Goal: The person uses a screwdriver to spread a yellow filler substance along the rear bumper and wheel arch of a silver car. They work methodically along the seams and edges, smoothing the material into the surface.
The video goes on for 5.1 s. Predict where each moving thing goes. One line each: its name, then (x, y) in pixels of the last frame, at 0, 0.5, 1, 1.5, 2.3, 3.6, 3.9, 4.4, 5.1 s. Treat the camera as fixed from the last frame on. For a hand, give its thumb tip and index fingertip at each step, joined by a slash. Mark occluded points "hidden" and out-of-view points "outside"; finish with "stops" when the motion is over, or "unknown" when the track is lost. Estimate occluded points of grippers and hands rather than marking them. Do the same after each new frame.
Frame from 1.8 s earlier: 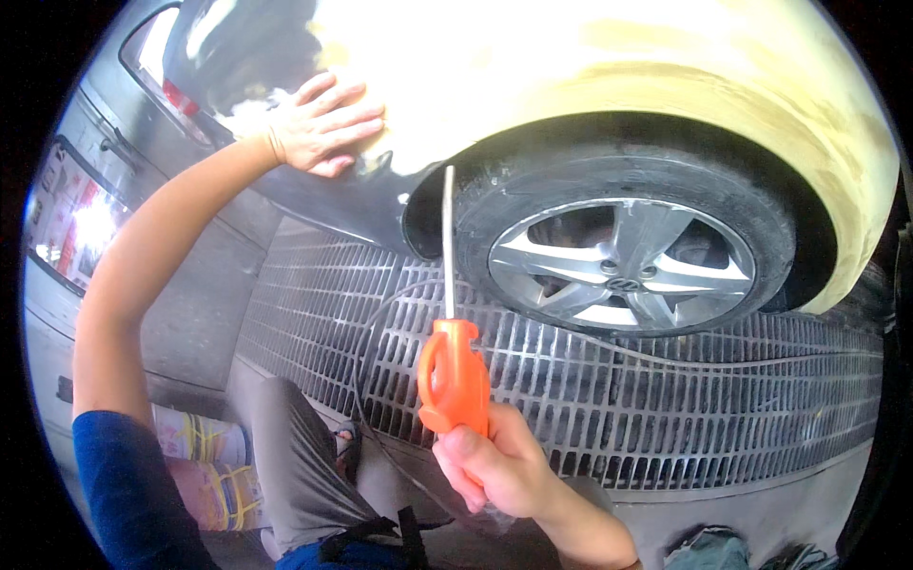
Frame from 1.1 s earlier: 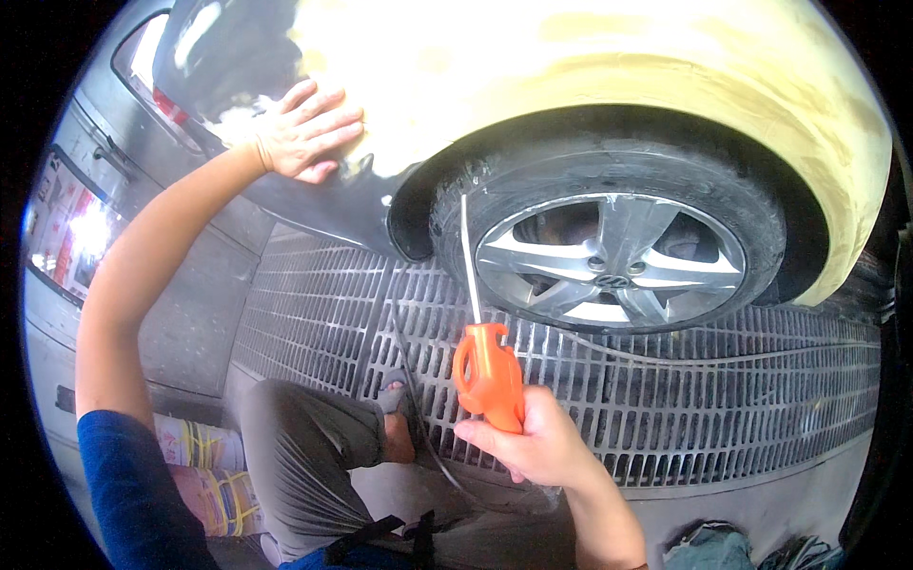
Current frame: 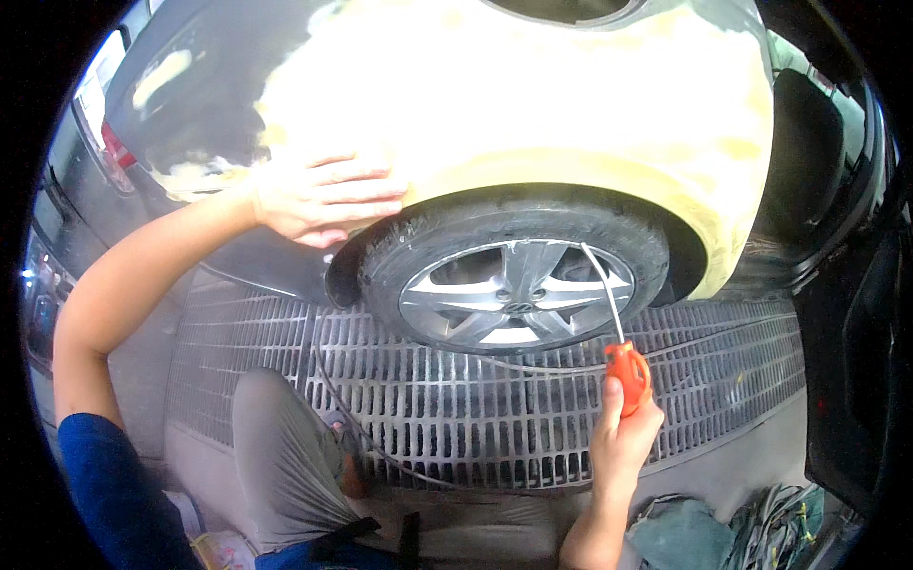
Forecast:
orange air blow gun with hose: (626, 370) (646, 328) (648, 325) (728, 352) (673, 351) (622, 336) (627, 339) (637, 348) (650, 397)
left hand: (343, 228)/(390, 204) (344, 233)/(394, 214) (330, 268)/(379, 242) (330, 260)/(370, 236) (333, 269)/(364, 235) (311, 246)/(328, 223) (318, 254)/(350, 228) (451, 285)/(496, 265) (527, 288)/(549, 244)
right hand: (610, 375)/(615, 362) (622, 337)/(634, 343) (619, 337)/(631, 332) (707, 355)/(708, 364) (661, 355)/(668, 367) (615, 344)/(619, 354) (618, 344)/(623, 356) (626, 355)/(630, 365) (636, 408)/(647, 406)

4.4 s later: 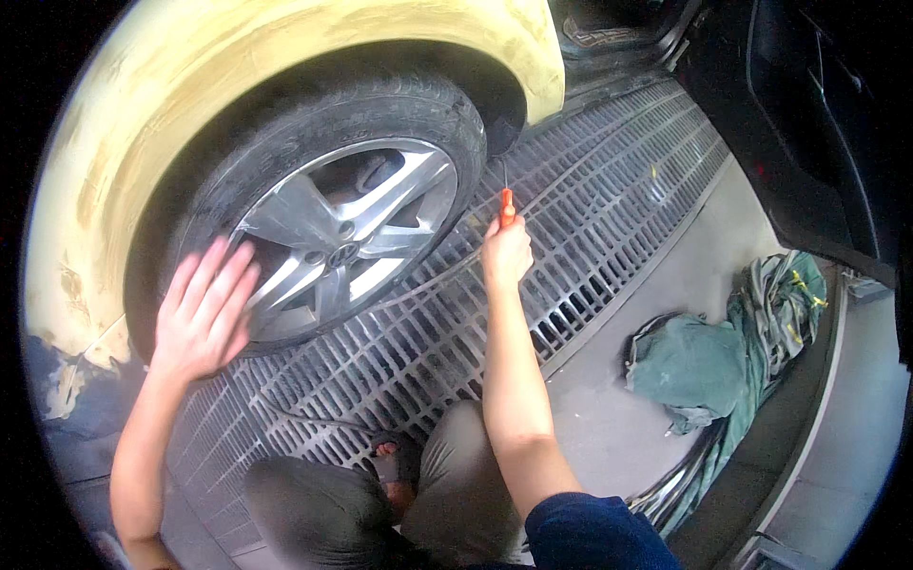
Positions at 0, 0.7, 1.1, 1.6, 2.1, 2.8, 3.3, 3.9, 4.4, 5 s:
orange air blow gun with hose: (506, 207) (552, 250) (528, 254) (536, 226) (566, 196) (594, 170) (581, 164) (535, 200) (514, 216) (503, 225)
left hand: (232, 311)/(244, 263) (303, 251)/(287, 189) (264, 254)/(246, 193) (274, 168)/(308, 95) (285, 168)/(308, 99) (285, 168)/(313, 96) (277, 166)/(313, 90) (270, 164)/(300, 88) (268, 163)/(298, 86) (311, 160)/(319, 86)
right hand: (498, 221)/(511, 228) (543, 273)/(555, 262) (525, 273)/(541, 261) (532, 237)/(545, 238) (560, 203)/(565, 206) (588, 171)/(585, 181) (577, 166)/(571, 179) (535, 208)/(536, 221) (515, 221)/(516, 228) (499, 233)/(505, 238)

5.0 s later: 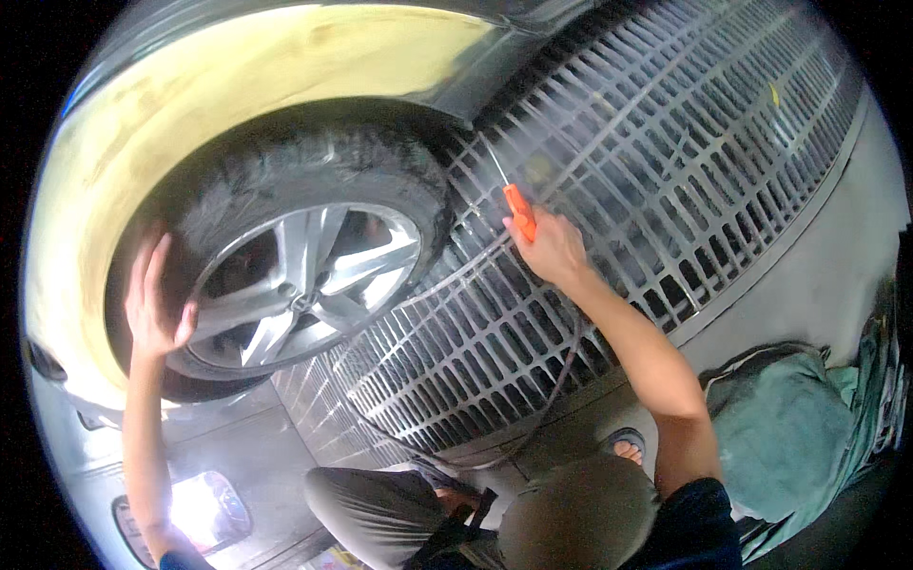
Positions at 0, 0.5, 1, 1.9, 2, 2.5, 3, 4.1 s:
orange air blow gun with hose: (519, 209) (509, 200) (523, 191) (490, 254) (422, 301) (204, 407) (231, 410) (239, 403)
left hand: (188, 298)/(161, 240) (330, 351)/(326, 309) (372, 396)/(371, 373) (383, 381)/(372, 346) (354, 370)/(326, 337) (247, 360)/(199, 370) (253, 356)/(207, 362) (259, 352)/(212, 356)
right hand: (508, 225)/(530, 225) (496, 220)/(536, 208) (511, 217)/(545, 206) (470, 273)/(475, 231) (406, 317)/(403, 271) (217, 427)/(228, 410) (239, 428)/(252, 412) (249, 423)/(261, 407)

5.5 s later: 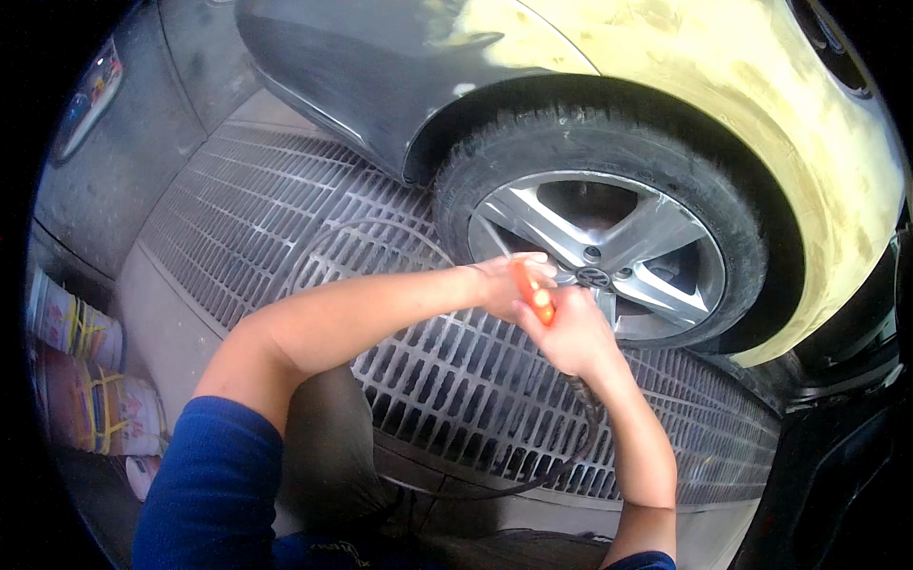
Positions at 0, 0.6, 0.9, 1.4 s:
orange air blow gun with hose: (532, 291) (559, 353) (522, 370) (529, 378)
left hand: (539, 316)/(543, 304) (483, 254)/(479, 265) (491, 293)/(466, 294) (473, 330)/(460, 330)
right hand: (512, 307)/(536, 311) (548, 375)/(561, 378) (518, 390)/(529, 394) (526, 404)/(524, 397)

